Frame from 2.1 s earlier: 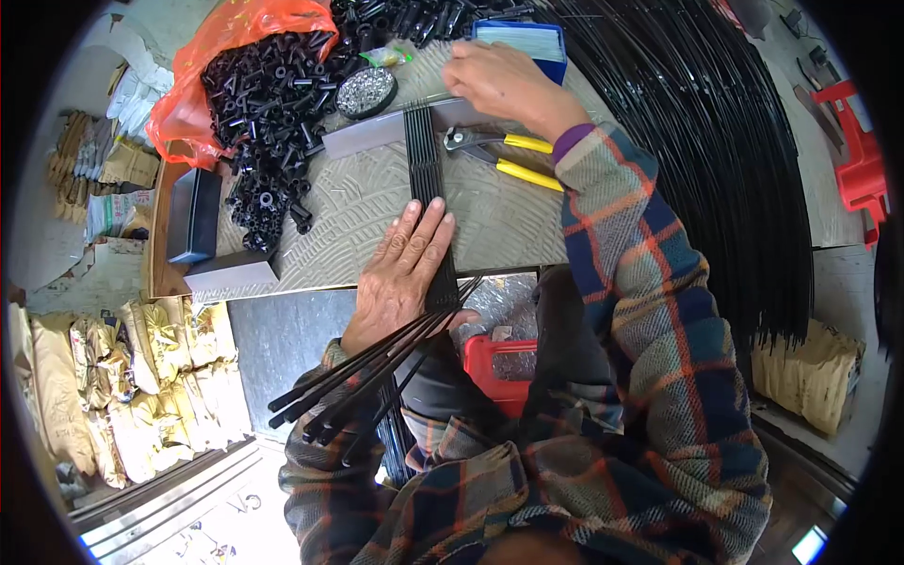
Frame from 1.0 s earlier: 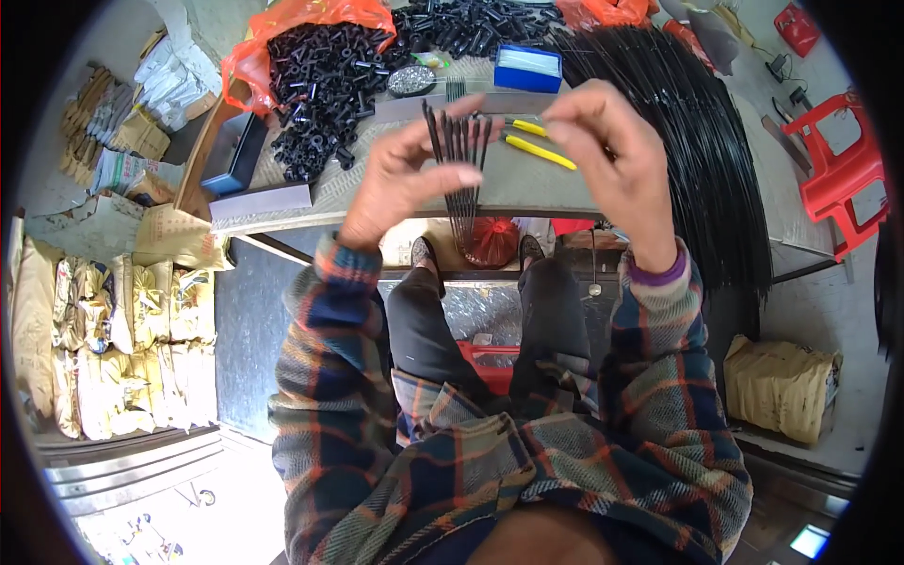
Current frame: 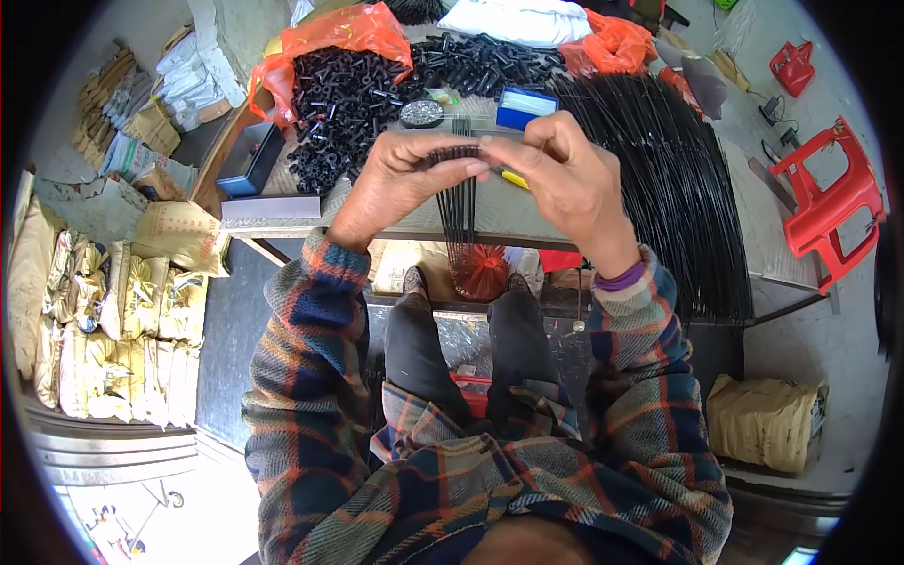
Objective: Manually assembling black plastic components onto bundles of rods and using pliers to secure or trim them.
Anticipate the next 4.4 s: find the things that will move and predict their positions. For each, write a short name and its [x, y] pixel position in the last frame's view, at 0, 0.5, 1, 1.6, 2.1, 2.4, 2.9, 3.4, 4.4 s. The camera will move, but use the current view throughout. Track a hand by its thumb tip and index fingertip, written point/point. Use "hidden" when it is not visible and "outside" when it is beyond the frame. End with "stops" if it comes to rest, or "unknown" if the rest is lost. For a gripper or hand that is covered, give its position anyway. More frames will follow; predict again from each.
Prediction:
bundle of thin black rods: [456, 191] [456, 214] [515, 306] [455, 275] [491, 313] [475, 351] [471, 352] [469, 367] [462, 377]
thin silver wire: [477, 150] [442, 119] hidden hidden hidden [468, 337] [454, 288] [460, 295] hidden
left hand: [474, 167]/[490, 149] [486, 207]/[482, 167] [479, 271]/[496, 230] [451, 315]/[454, 294] [488, 372]/[508, 359] [483, 346]/[505, 344] [469, 301]/[483, 296] [469, 304]/[483, 306] [456, 295]/[472, 304]
right hand: [521, 157]/[502, 138] [473, 172]/[463, 140] [632, 433]/[620, 429] [493, 400]/[484, 390] [482, 375]/[477, 367] [492, 383]/[480, 363] [482, 282]/[483, 274] [488, 87]/[480, 81] [407, 130]/[403, 128]

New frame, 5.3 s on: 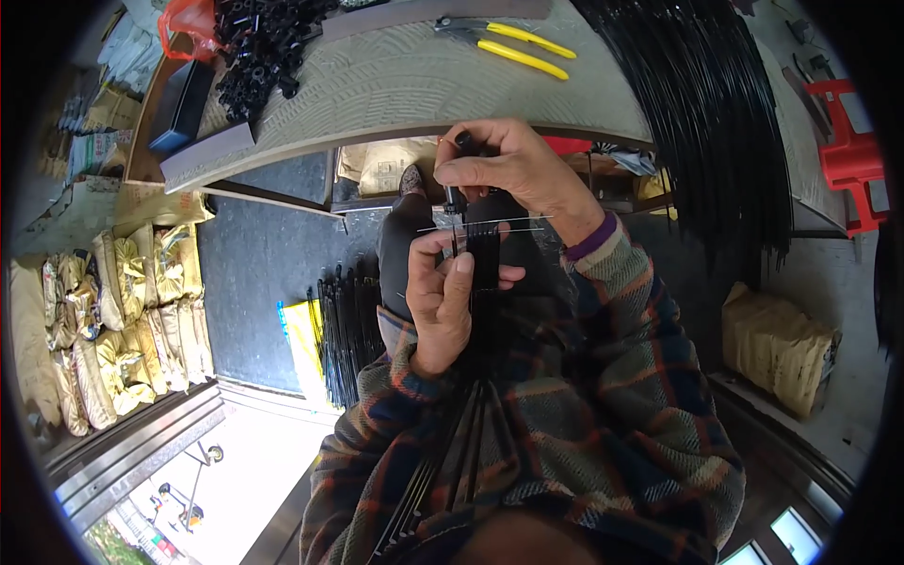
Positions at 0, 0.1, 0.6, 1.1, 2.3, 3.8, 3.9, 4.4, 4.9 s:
bundle of thin black rods: [483, 332] [481, 339] [483, 342] [483, 338] [457, 331] [464, 345] [465, 345] stops
short black plastic notched hub: [455, 201] [449, 210] [441, 210] [443, 218] [407, 219] [387, 238] [386, 237] [390, 231] [382, 235]
long black plastic runner sleeve: [468, 143] [460, 151] [446, 158] [447, 163] [520, 221] [483, 261] [481, 264] [473, 278] [469, 267]
thin silver wire: [492, 232] [485, 235] [492, 244] [492, 241] [438, 226] [433, 245] [434, 245] [438, 242] [428, 245]
left hand: [462, 255]/[456, 237] [464, 259]/[454, 232] [464, 270]/[442, 225] [463, 265]/[443, 227] [426, 251]/[406, 225] [404, 268]/[384, 251] [400, 269]/[382, 252] [395, 261]/[394, 237] [385, 265]/[387, 241]
right hand: [442, 177]/[442, 171] [435, 186]/[438, 179] [417, 188]/[433, 184] [408, 197]/[442, 191] [473, 213]/[465, 209] [429, 276]/[428, 265] [426, 278]/[425, 266] [432, 268]/[433, 250] [416, 283]/[414, 258]

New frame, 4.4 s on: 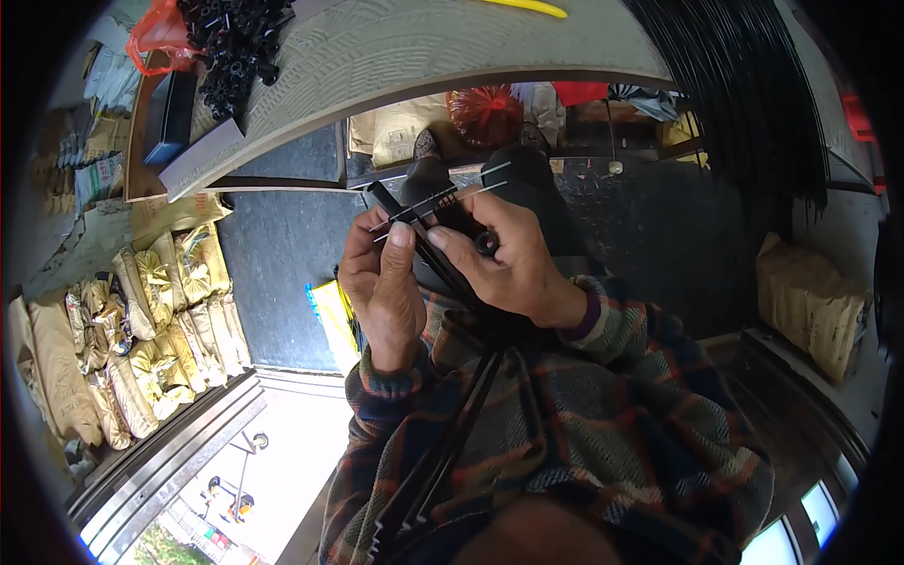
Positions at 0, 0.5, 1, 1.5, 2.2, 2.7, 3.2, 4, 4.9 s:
bundle of thin black rods: [492, 322] [489, 321] [491, 322] [488, 324] [471, 329] [466, 333] [471, 341] [468, 336] [462, 339]
short black plastic notched hub: [388, 202] [379, 207] [380, 215] [373, 219] [398, 236] [429, 212] hidden hidden hidden
long black plastic runner sleeve: [486, 243] [480, 232] [476, 238] [480, 249] [488, 238] [579, 129] [392, 175] [379, 179] [365, 196]
thin silver wire: [442, 208] [431, 212] [415, 218] [412, 222] [427, 243] [464, 216] [457, 214] [422, 219] [424, 229]
left hand: [396, 234]/[394, 208] [386, 240]/[387, 213] [387, 246]/[384, 230] [381, 249]/[379, 225] [402, 272]/[405, 235] [428, 249]/[427, 200] [435, 242]/[422, 215] [424, 230]/[406, 191] [420, 247]/[398, 210]
right hand: [438, 237]/[438, 216] [422, 255]/[418, 228] [420, 256]/[420, 229] [423, 265]/[422, 238] [432, 275]/[433, 260] [646, 70]/[545, 60] [381, 189]/[346, 144] [384, 185]/[344, 148] [375, 204]/[327, 161]

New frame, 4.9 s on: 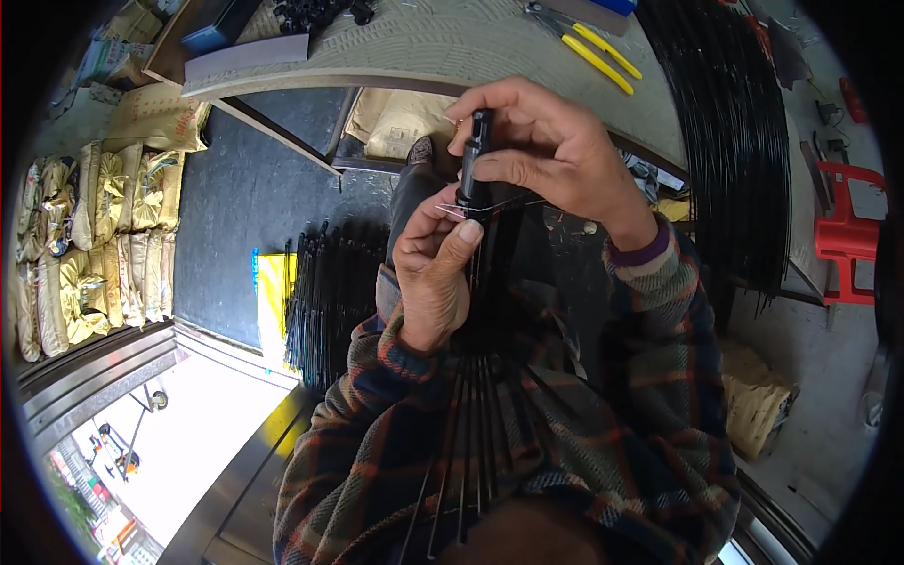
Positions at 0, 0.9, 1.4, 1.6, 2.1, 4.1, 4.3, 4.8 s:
bundle of thin black rods: [487, 325] [487, 318] [493, 316] [495, 318] [492, 319] [375, 277] [378, 278] [357, 276]
long black plastic runner sleeve: [476, 158] [400, 165] [397, 166] [395, 168] [381, 182] [300, 207] [297, 207] [292, 214]
thin silver wire: [484, 213] [446, 208] [446, 210] [451, 210] [445, 210] [369, 225] stops
left hand: [477, 228]/[463, 188] [406, 224]/[424, 189] [404, 226]/[423, 188] [397, 234]/[430, 192] [398, 235]/[419, 183] [328, 255]/[310, 217] [333, 255]/[317, 218] [328, 261]/[304, 229]
right hand: [480, 169]/[457, 111] [455, 220]/[462, 192] [453, 228]/[446, 219] [445, 245]/[443, 222] [440, 244]/[432, 242] [369, 249]/[370, 231] [370, 250]/[373, 228] [363, 244]/[369, 226]

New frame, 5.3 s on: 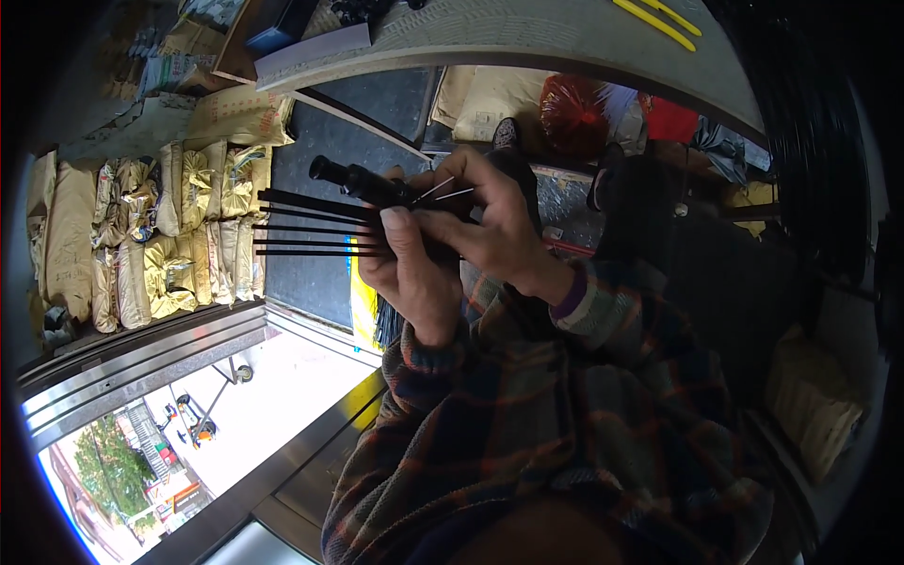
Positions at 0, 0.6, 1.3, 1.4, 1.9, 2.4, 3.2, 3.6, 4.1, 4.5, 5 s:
bundle of thin black rods: [438, 243] [434, 241] [439, 236] [442, 237] [442, 244] [447, 259] [440, 263] [448, 268] [474, 217] [496, 196] [499, 231]
yellow-handled pliers: [653, 17] [653, 17] [653, 17] [653, 17] [653, 17] [653, 17] [653, 17] [653, 17] [653, 17] outside [626, 168]
long black plastic runner sleeve: [360, 182] [356, 187] [376, 197] [379, 197] [381, 204] [399, 200] [396, 235] [408, 245] [435, 189] [504, 168] [518, 213]
thin silver wire: [442, 196] [425, 195] [454, 213] [454, 211] [440, 217] [465, 223] [460, 249] [466, 244] [488, 186] [542, 190] [543, 231]
left hand: [395, 216]/[392, 177] [385, 218]/[390, 195] [381, 229]/[412, 194] [384, 225]/[412, 194] [391, 235]/[412, 198] [401, 243]/[444, 210] [416, 265]/[445, 224] [428, 272]/[458, 230] [498, 191]/[481, 163] [539, 191]/[535, 183] [534, 222]/[525, 207]
right hand: [415, 218]/[427, 195] [431, 220]/[433, 203] [449, 236]/[454, 214] [456, 236]/[457, 216] [450, 237]/[453, 221] [458, 253]/[479, 227] [456, 270]/[475, 239] [465, 269]/[462, 203] [539, 179]/[522, 138] [620, 1]/outside [646, 142]/[620, 117]

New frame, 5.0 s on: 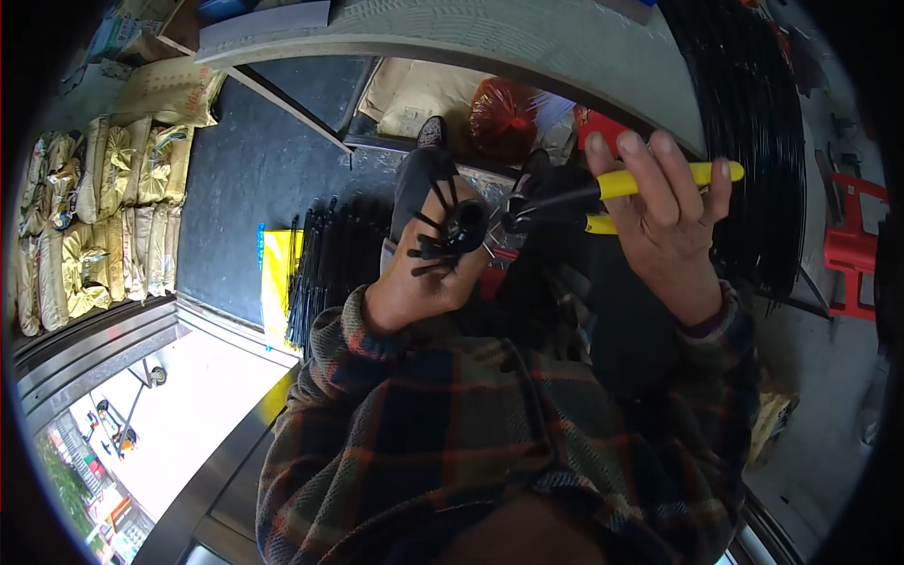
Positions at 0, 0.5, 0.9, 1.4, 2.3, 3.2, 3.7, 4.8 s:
bundle of thin black rods: [446, 240] [462, 245] [457, 336] [456, 338] [450, 285] [376, 268] [388, 278] [357, 251]
yellow-handled pliers: [600, 198] [567, 242] [585, 317] [585, 334] [564, 250] [567, 219] [562, 201] [543, 193]
long black plastic runner sleeve: [468, 223] [481, 230] [483, 271] [485, 323] [473, 264] [374, 240] [382, 252] [353, 217]
thin silver wire: [492, 243] hidden hidden hidden hidden hidden [445, 249] hidden
left hand: [482, 232]/[477, 218] [480, 246]/[480, 226] [506, 319]/[523, 242] [493, 382]/[535, 305] [520, 305]/[515, 236] [446, 238]/[394, 152] [456, 243]/[407, 153] [429, 227]/[390, 143]
right hand: [605, 166]/[591, 142] [583, 214]/[584, 209] [612, 337]/[599, 290] [620, 377]/[576, 344] [596, 258]/[580, 230] [515, 219]/[511, 183] [460, 275]/[464, 211] [488, 204]/[484, 173]

